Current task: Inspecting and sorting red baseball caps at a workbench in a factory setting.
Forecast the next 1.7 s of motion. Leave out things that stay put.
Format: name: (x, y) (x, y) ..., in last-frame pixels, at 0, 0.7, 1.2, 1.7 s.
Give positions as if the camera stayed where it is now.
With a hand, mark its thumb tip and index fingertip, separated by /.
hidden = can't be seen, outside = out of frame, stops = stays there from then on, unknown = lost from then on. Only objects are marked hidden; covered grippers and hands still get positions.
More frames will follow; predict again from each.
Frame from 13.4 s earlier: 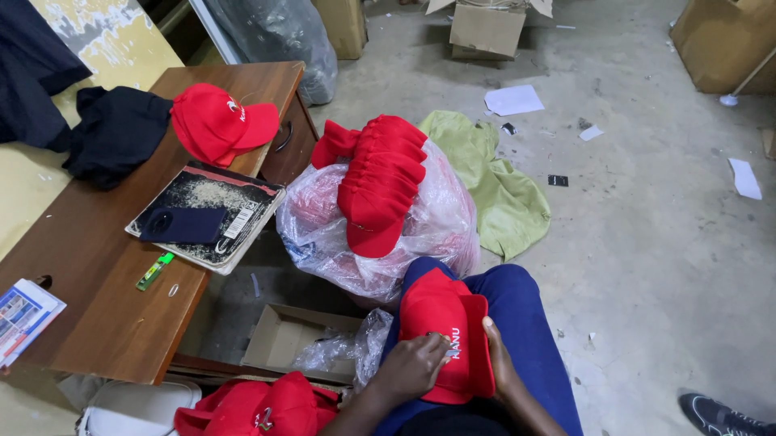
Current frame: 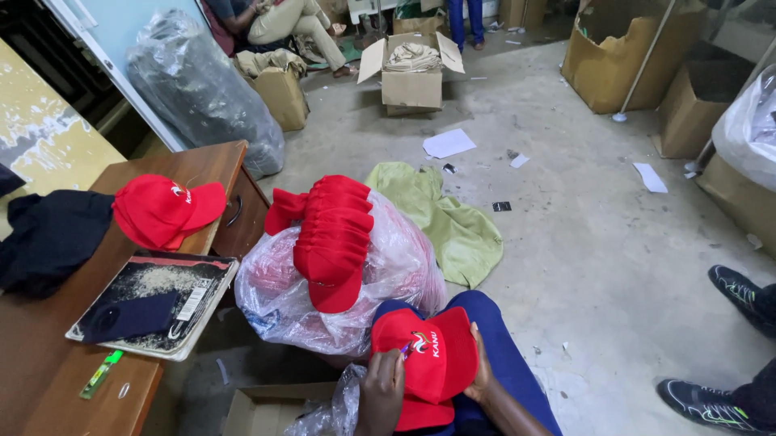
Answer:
purple thread snips: (401, 355) (391, 371) (404, 402) (349, 352)
left hand: (400, 360)/(402, 352) (377, 363)/(383, 369) (419, 405)/(447, 415) (354, 343)/(350, 324)

